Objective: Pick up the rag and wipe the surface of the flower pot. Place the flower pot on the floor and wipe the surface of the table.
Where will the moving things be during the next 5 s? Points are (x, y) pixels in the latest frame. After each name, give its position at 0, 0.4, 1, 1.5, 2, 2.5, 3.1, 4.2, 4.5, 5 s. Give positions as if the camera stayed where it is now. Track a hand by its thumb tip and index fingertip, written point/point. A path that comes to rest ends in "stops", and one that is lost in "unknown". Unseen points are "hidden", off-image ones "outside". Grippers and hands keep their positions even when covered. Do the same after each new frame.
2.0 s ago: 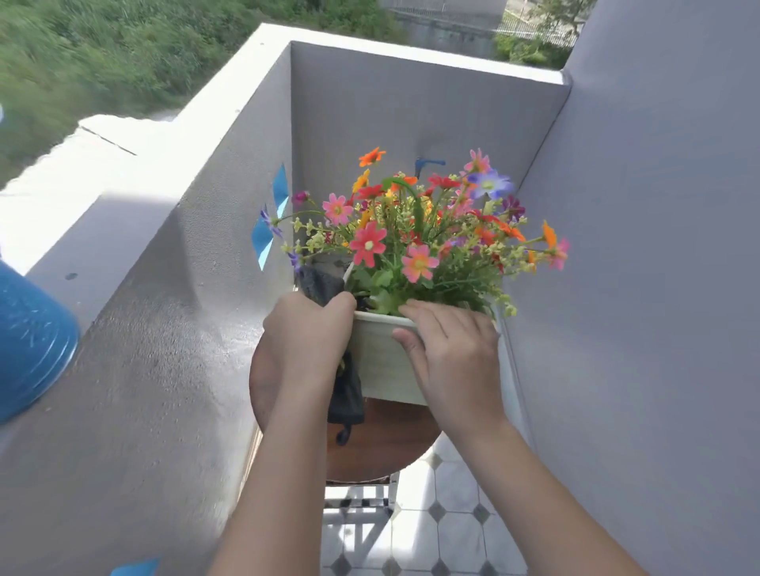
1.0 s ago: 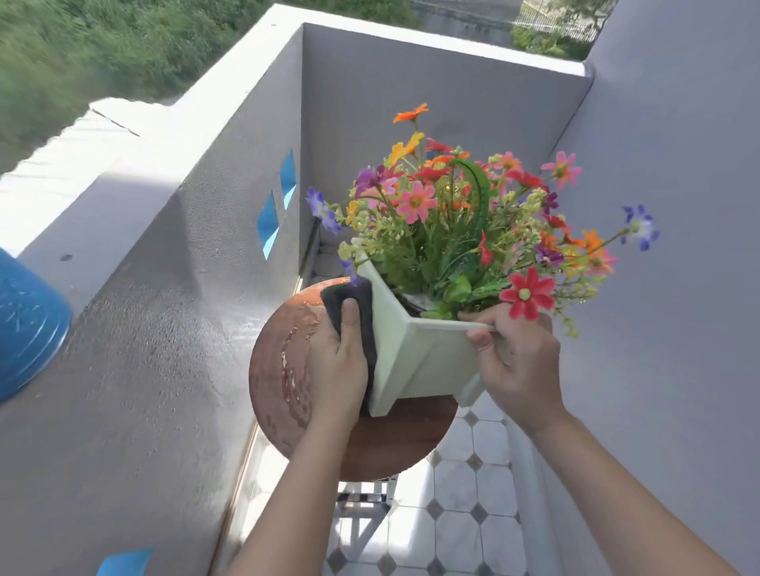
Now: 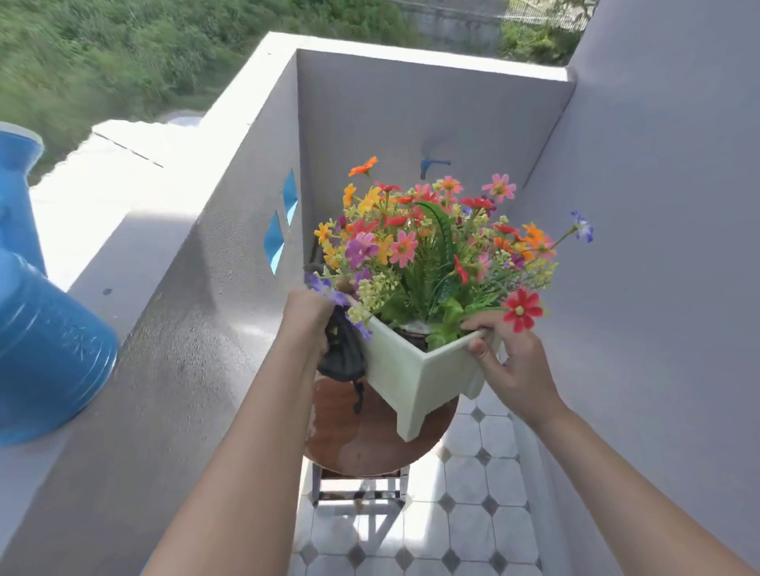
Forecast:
pale green flower pot with colorful flowers: (422, 315) (426, 308) (473, 316) (519, 298) (491, 274) (494, 273) (489, 271) (495, 259) (495, 259) (478, 263)
dark gray rag: (342, 347) (360, 348) (392, 343) (353, 381) (345, 388) (358, 408) (374, 407) (400, 357) (401, 354) (369, 332)
left hand: (348, 293)/(336, 297) (364, 283)/(356, 295) (422, 273)/(403, 294) (369, 349)/(368, 338) (335, 479)/(356, 436) (369, 458)/(383, 435) (370, 451)/(392, 452) (435, 345)/(430, 324) (427, 366)/(433, 338) (399, 330)/(370, 302)
right hand: (473, 331)/(465, 322) (489, 329)/(464, 326) (498, 369)/(483, 370) (550, 356)/(531, 355) (520, 327)/(522, 324) (537, 321)/(548, 310) (528, 312)/(532, 301) (537, 305)/(537, 290) (536, 306)/(532, 295) (519, 308)/(519, 295)

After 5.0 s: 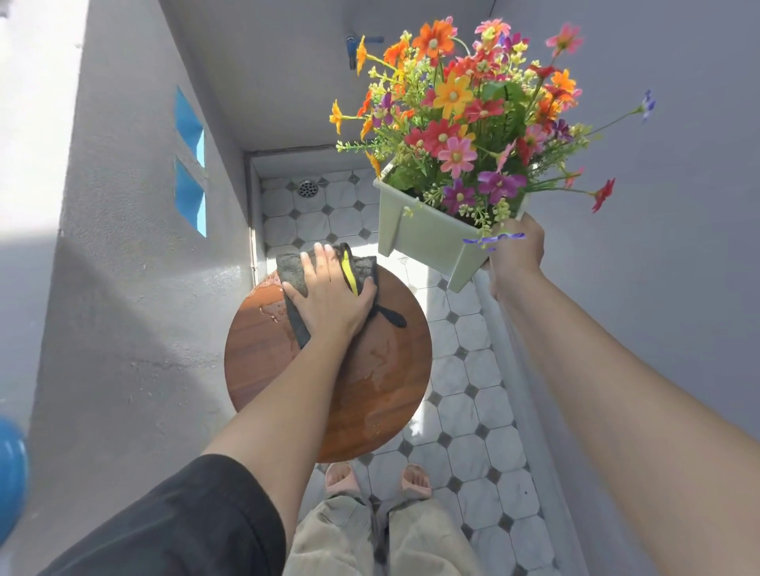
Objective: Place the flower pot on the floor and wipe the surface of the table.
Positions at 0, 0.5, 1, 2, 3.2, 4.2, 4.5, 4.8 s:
pale green flower pot with colorful flowers: (451, 190) (440, 194) (440, 217) (477, 204) (493, 206) (489, 191) (500, 176) (497, 178)
dark gray rag: (332, 285) (279, 327) (289, 398) (444, 399) (272, 351) (288, 270) (419, 323) (353, 422)
left hand: (366, 277)/(326, 248) (321, 305)/(253, 299) (326, 373)/(253, 379) (453, 390)/(446, 375) (308, 343)/(267, 334) (311, 267)/(305, 259) (428, 349)/(427, 333) (357, 440)/(361, 421)
right hand: (503, 239)/(505, 229) (496, 241)/(485, 234) (494, 258)/(489, 249) (539, 254)/(539, 252) (544, 252)/(550, 254) (541, 245)/(549, 236) (546, 228)/(556, 225) (543, 234)/(542, 221)

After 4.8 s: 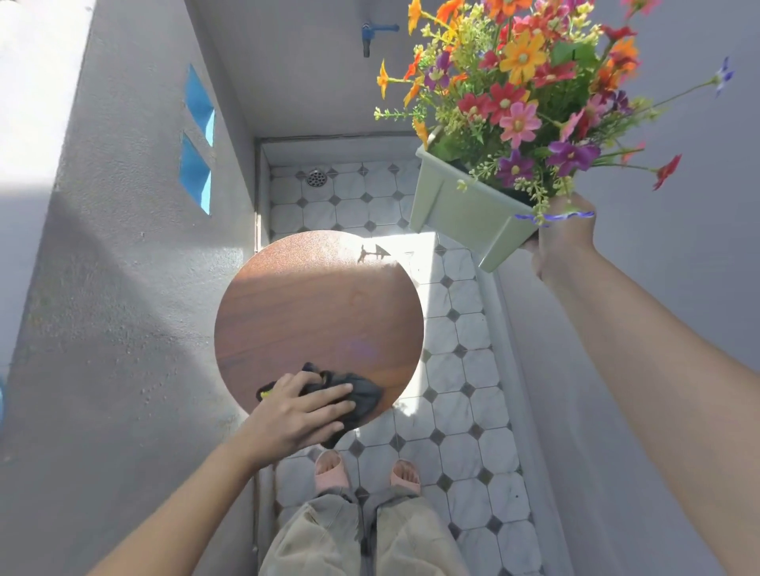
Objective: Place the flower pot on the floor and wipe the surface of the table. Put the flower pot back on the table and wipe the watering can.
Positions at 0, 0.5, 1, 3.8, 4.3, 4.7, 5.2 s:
pale green flower pot with colorful flowers: (499, 158) (506, 155) (491, 151) (289, 290) (299, 300) (288, 291) (290, 301)
dark gray rag: (338, 398) (346, 256) (355, 399) (196, 360) (213, 366) (205, 376) (46, 475)
left hand: (341, 415)/(347, 398) (367, 251)/(362, 248) (355, 419)/(365, 403) (211, 326)/(208, 345) (228, 342)/(228, 349) (209, 351)/(215, 345) outside/(9, 413)
right hand: (543, 217)/(543, 205) (549, 206)/(556, 203) (538, 216)/(539, 204) (383, 315)/(358, 310) unknown

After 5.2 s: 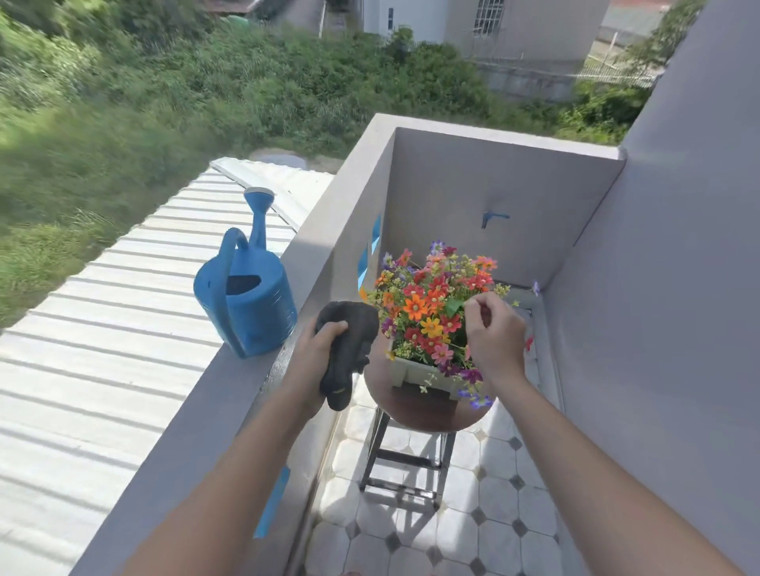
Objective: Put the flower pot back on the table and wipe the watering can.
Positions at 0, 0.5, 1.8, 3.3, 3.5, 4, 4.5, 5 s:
dark gray rag: (347, 347) (338, 288) (215, 275) (226, 259) (224, 258) (215, 233) (381, 76) outside
blue watering can: (249, 299) (249, 299) (249, 299) (244, 313) (232, 318) (220, 297) (363, 186) outside
left hand: (345, 327)/(343, 318) (332, 263)/(329, 254) (189, 238)/(190, 224) (216, 252)/(197, 252) (218, 256)/(195, 259) (210, 226)/(187, 232) (407, 38)/(354, 52) outside
right hand: (474, 300)/(467, 317) (358, 244)/(358, 245) (259, 230)/(253, 220) (250, 273)/(250, 247) (246, 276)/(253, 252) (239, 254)/(263, 230) (429, 96)/(469, 69) outside

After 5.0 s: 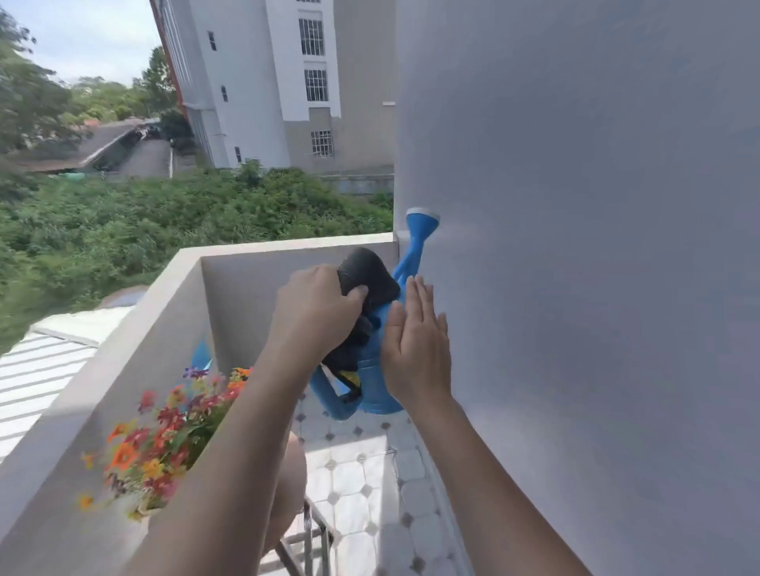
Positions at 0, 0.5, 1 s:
dark gray rag: (360, 297) (419, 454) (414, 567)
blue watering can: (373, 362) (423, 458) (409, 566)
left hand: (361, 280)/(339, 292) (417, 449)/(408, 460) (413, 562)/(409, 575)
right hand: (397, 306)/(411, 273) (441, 464)/(439, 441) (426, 567)/(427, 551)

